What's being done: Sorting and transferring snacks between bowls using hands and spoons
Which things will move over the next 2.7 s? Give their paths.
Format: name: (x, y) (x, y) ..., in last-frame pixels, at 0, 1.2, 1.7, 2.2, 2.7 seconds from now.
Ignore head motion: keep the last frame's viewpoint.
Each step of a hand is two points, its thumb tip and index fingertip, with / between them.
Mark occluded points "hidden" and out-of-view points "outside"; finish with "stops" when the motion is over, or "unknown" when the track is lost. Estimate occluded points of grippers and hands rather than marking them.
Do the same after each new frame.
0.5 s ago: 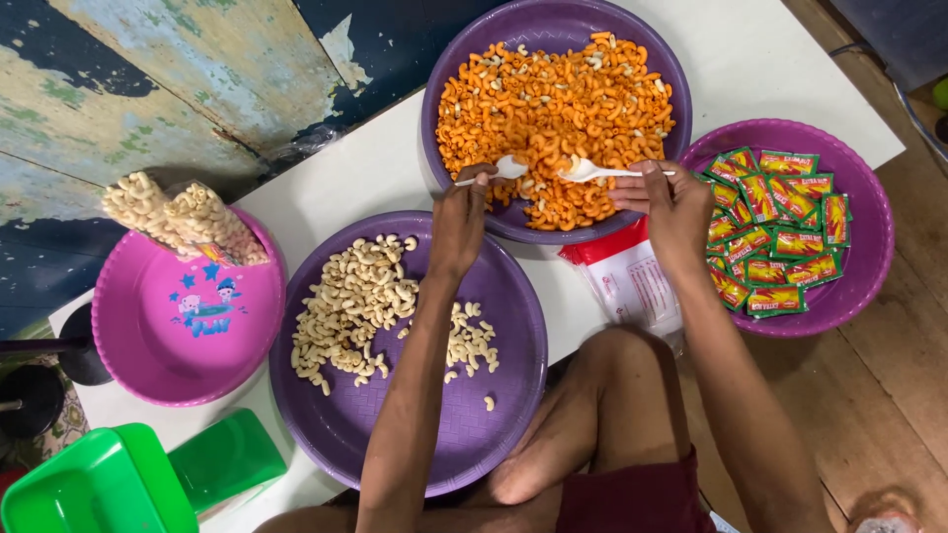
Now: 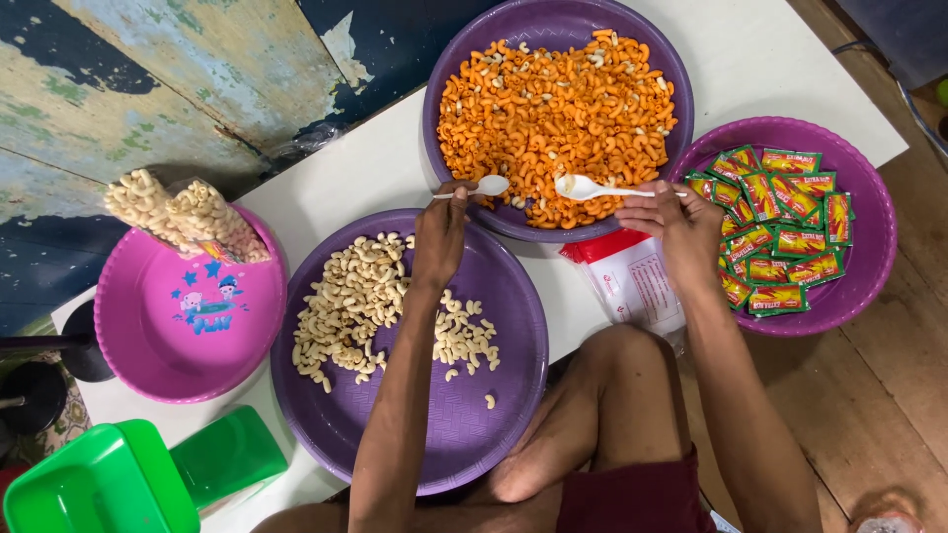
white plastic spoon: (480, 188) (481, 195) (485, 199) (483, 198) (513, 187)
white plastic spoon: (598, 190) (559, 198) (546, 204) (540, 209) (611, 196)
left hand: (461, 190)/(480, 192) (467, 193)/(482, 202) (480, 198)/(487, 202) (465, 193)/(483, 204) (486, 188)/(509, 188)
right hand: (664, 185)/(641, 186) (601, 203)/(586, 199) (570, 206)/(563, 212) (589, 206)/(572, 205) (669, 198)/(649, 198)

